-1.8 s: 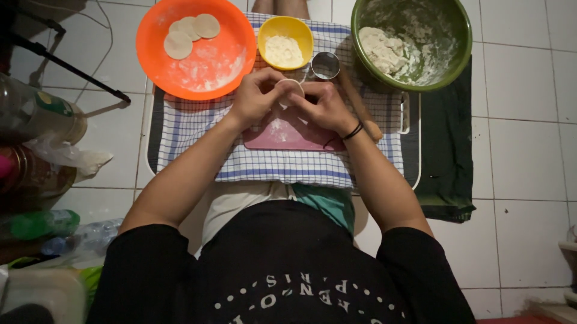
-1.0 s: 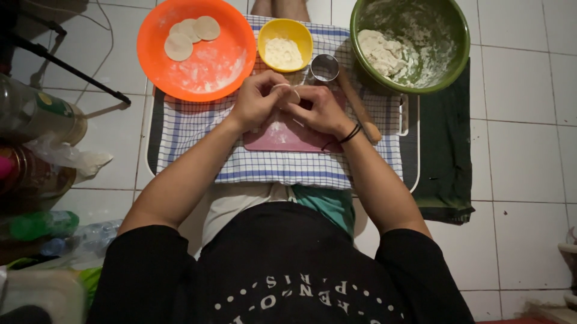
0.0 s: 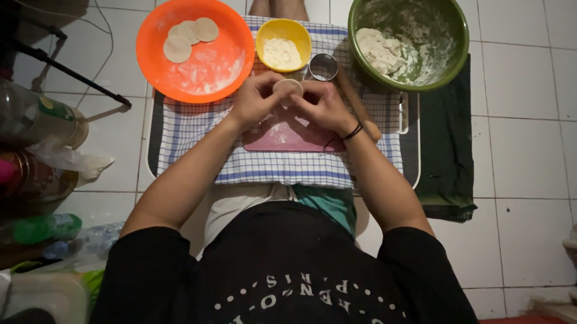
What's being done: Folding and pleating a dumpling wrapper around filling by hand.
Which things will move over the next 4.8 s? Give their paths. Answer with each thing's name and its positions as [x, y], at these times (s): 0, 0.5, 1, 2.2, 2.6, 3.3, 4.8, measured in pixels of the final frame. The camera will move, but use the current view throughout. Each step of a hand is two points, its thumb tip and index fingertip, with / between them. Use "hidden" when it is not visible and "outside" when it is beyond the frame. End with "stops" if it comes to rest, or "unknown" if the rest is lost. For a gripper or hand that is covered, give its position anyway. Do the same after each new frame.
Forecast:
left hand: [288, 91]/[289, 84] [288, 87]/[288, 82] [293, 91]/[292, 84] [290, 90]/[287, 85] [285, 78]/[285, 81] [288, 83]/[288, 85] [287, 87]/[284, 83]
right hand: [287, 97]/[295, 106] [286, 101]/[294, 106] [286, 102]/[297, 108] [285, 102]/[294, 103] [294, 90]/[295, 93] [287, 99]/[295, 105] [286, 98]/[294, 110]

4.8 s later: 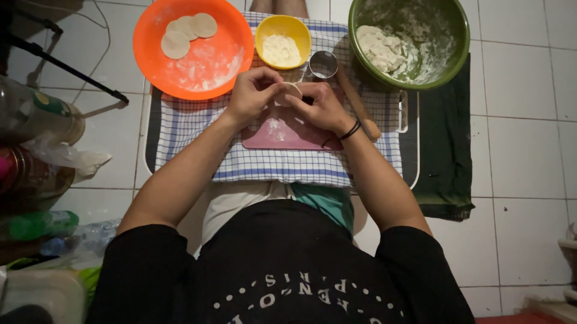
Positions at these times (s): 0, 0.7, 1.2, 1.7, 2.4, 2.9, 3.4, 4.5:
left hand: [286, 87]/[283, 82] [286, 82]/[285, 79] [281, 76]/[280, 76] [280, 76]/[282, 77] [284, 76]/[283, 76] [282, 75]/[282, 76] [285, 78]/[285, 81] [287, 81]/[285, 83]
right hand: [284, 98]/[293, 109] [282, 100]/[295, 110] [285, 98]/[292, 104] [286, 98]/[295, 104] [289, 93]/[294, 97] [290, 91]/[295, 95] [291, 91]/[293, 94] [287, 96]/[293, 101]

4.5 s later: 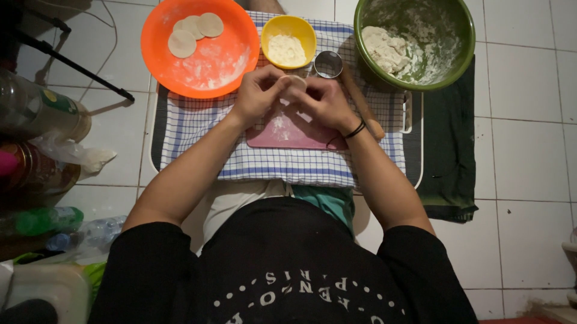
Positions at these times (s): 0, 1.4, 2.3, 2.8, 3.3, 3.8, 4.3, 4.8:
left hand: [291, 80]/[289, 82] [292, 83]/[293, 87] [298, 86]/[298, 83] [300, 97]/[297, 85] [298, 91]/[293, 88] [296, 93]/[290, 88] [291, 80]/[288, 81] [293, 87]/[291, 83]

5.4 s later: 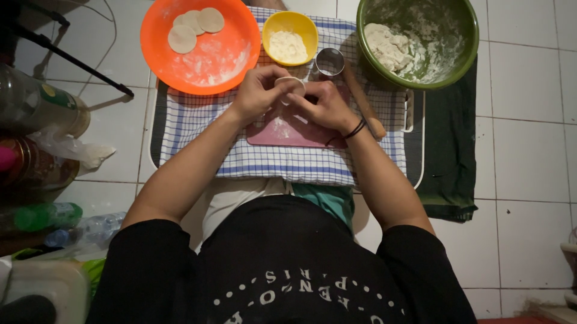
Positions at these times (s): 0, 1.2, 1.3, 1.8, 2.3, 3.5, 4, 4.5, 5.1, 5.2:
right hand: [291, 99]/[297, 108] [289, 97]/[304, 110] [289, 98]/[303, 111] [291, 98]/[303, 110] [291, 97]/[302, 109] [306, 79]/[302, 90] [295, 91]/[299, 102] [290, 96]/[298, 105] [297, 90]/[303, 101] [294, 90]/[302, 101]

